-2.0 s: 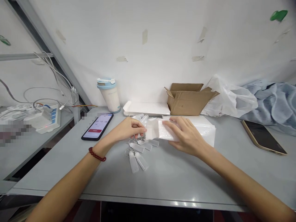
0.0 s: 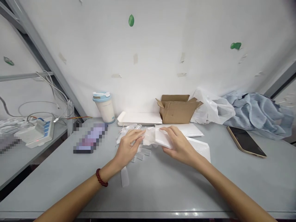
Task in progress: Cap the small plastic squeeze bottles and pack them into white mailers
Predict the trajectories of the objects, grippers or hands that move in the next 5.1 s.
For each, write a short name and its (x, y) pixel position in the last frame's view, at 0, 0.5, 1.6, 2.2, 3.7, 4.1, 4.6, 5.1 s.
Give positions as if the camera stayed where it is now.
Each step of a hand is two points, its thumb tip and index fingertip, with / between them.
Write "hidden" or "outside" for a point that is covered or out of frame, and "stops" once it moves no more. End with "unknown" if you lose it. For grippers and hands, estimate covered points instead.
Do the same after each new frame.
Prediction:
white bubble mailer: (183, 142) (182, 146) (178, 143) (177, 143) (181, 148) (183, 148) (184, 151) (184, 154)
small translucent squeeze bottle: (124, 176) (124, 176) (122, 175) (135, 135) hidden hidden hidden hidden
left hand: (143, 136)/(147, 133) (140, 134)/(139, 139) (112, 176)/(129, 172) (138, 137)/(138, 133) (147, 151)/(151, 149) (151, 153)/(155, 155) (154, 158)/(158, 152) (146, 147)/(150, 147)
right hand: (166, 146)/(159, 131) (165, 148)/(158, 134) (165, 145)/(159, 133) (166, 148)/(158, 133) (166, 148)/(156, 137) (163, 148)/(156, 138) (161, 152)/(155, 139) (160, 154)/(153, 141)

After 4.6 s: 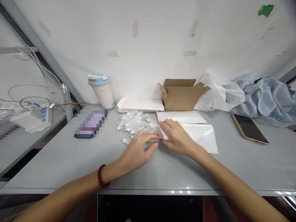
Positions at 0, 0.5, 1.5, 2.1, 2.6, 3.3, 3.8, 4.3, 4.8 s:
white bubble mailer: (187, 137) (187, 139) (188, 136) (187, 136) (188, 136) (186, 139) (180, 141) (175, 136) (175, 138)
small translucent squeeze bottle: hidden hidden (134, 123) (140, 120) (151, 128) hidden hidden hidden hidden
left hand: (155, 143)/(160, 138) (147, 132)/(152, 132) (137, 124)/(137, 119) (140, 124)/(141, 113) (146, 128)/(146, 124) (154, 136)/(148, 134) (159, 146)/(158, 145) (154, 135)/(150, 135) (153, 140)/(153, 139)
right hand: (163, 137)/(157, 125) (161, 139)/(155, 127) (164, 135)/(158, 121) (162, 136)/(156, 122) (164, 134)/(159, 119) (161, 140)/(154, 124) (157, 149)/(146, 133) (161, 139)/(151, 125) (152, 143)/(144, 132)

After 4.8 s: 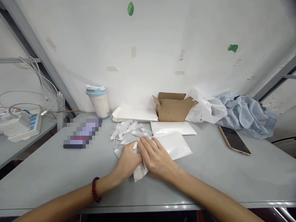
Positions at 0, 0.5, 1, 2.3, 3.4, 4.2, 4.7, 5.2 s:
white bubble mailer: (166, 149) (171, 141) (173, 144) (174, 126) (172, 124) (177, 125) stops
white bubble mailer: (135, 114) (135, 114) (135, 114) (135, 114) (137, 111) (149, 122) (167, 141) (169, 141)
left hand: (145, 151)/(145, 149) (139, 135)/(142, 137) (141, 148)/(149, 141) (155, 124)/(153, 132) (137, 113)/(138, 116) (127, 120)/(124, 118) (146, 140)/(145, 145) (141, 136)/(136, 141)
right hand: (145, 154)/(138, 143) (151, 143)/(146, 139) (155, 144)/(149, 139) (171, 131)/(169, 131) (166, 128)/(168, 126) (168, 131)/(163, 132) (154, 149)/(152, 126) (156, 144)/(149, 133)

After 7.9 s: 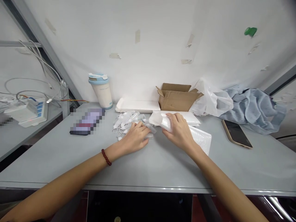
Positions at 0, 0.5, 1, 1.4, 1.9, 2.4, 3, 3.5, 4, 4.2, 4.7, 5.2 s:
white bubble mailer: (183, 131) (179, 133) (178, 136) (177, 136) (177, 136) (178, 136) (178, 133) (179, 133) (179, 136) stops
small translucent squeeze bottle: (148, 135) (139, 117) (151, 126) hidden hidden hidden hidden hidden hidden hidden hidden hidden
small translucent squeeze bottle: hidden hidden hidden hidden hidden hidden (134, 142) (141, 131) (148, 125) (147, 127) hidden hidden
left hand: (148, 137)/(152, 134) (140, 118)/(134, 112) (147, 126)/(149, 126) (142, 122)/(146, 125) (148, 126)/(149, 130) (145, 125)/(150, 129) (140, 116)/(145, 119) (140, 134)/(144, 131) (148, 128)/(143, 123) (149, 130)/(144, 128) (147, 130)/(148, 129) (147, 130)/(150, 131)
right hand: (165, 127)/(165, 116) (162, 132)/(161, 119) (161, 134)/(158, 121) (159, 135)/(157, 122) (159, 135)/(157, 123) (160, 135)/(157, 123) (162, 132)/(160, 120) (162, 130)/(161, 119) (160, 133)/(159, 121) (159, 136)/(156, 124) stops

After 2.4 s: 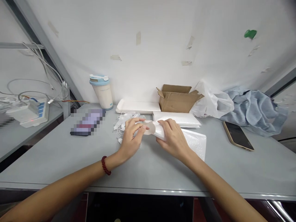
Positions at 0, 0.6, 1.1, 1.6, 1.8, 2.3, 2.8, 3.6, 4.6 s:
small translucent squeeze bottle: hidden (135, 144) (141, 132) (148, 126) (147, 128) hidden hidden hidden hidden
left hand: (145, 126)/(150, 130) (140, 117)/(145, 120) (140, 135)/(144, 132) (148, 129)/(143, 124) (150, 132)/(145, 130) (148, 132)/(148, 130) (147, 131)/(150, 132) (147, 145)/(143, 152) (147, 133)/(152, 130)
right hand: (160, 136)/(157, 124) (162, 133)/(160, 121) (163, 132)/(162, 120) (161, 134)/(160, 122) (159, 138)/(157, 125) (159, 137)/(156, 125) (159, 137)/(157, 125) (157, 142)/(152, 130) (161, 134)/(155, 127)

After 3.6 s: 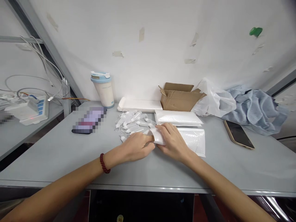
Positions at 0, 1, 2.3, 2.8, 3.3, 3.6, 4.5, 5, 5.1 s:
white bubble mailer: (179, 139) (183, 136) (198, 126) (184, 113) (184, 112) (185, 111) (182, 116) stops
white bubble mailer: (140, 104) (140, 104) (140, 104) (140, 104) (140, 104) (140, 104) (143, 102) (139, 93) (150, 107)
left hand: (151, 143)/(146, 150) (151, 131)/(156, 128) (159, 126)/(152, 134) (164, 111)/(160, 116) (162, 111)/(157, 116) (159, 110)/(154, 116) (139, 102)/(141, 103) (136, 98)/(139, 99) (137, 111)/(143, 110)
right hand: (160, 140)/(155, 128) (164, 132)/(158, 125) (164, 127)/(169, 121) (180, 120)/(176, 118) (181, 117)/(178, 117) (180, 118)/(177, 117) (176, 120)/(178, 110) (180, 114)/(183, 104) (176, 120)/(179, 105)

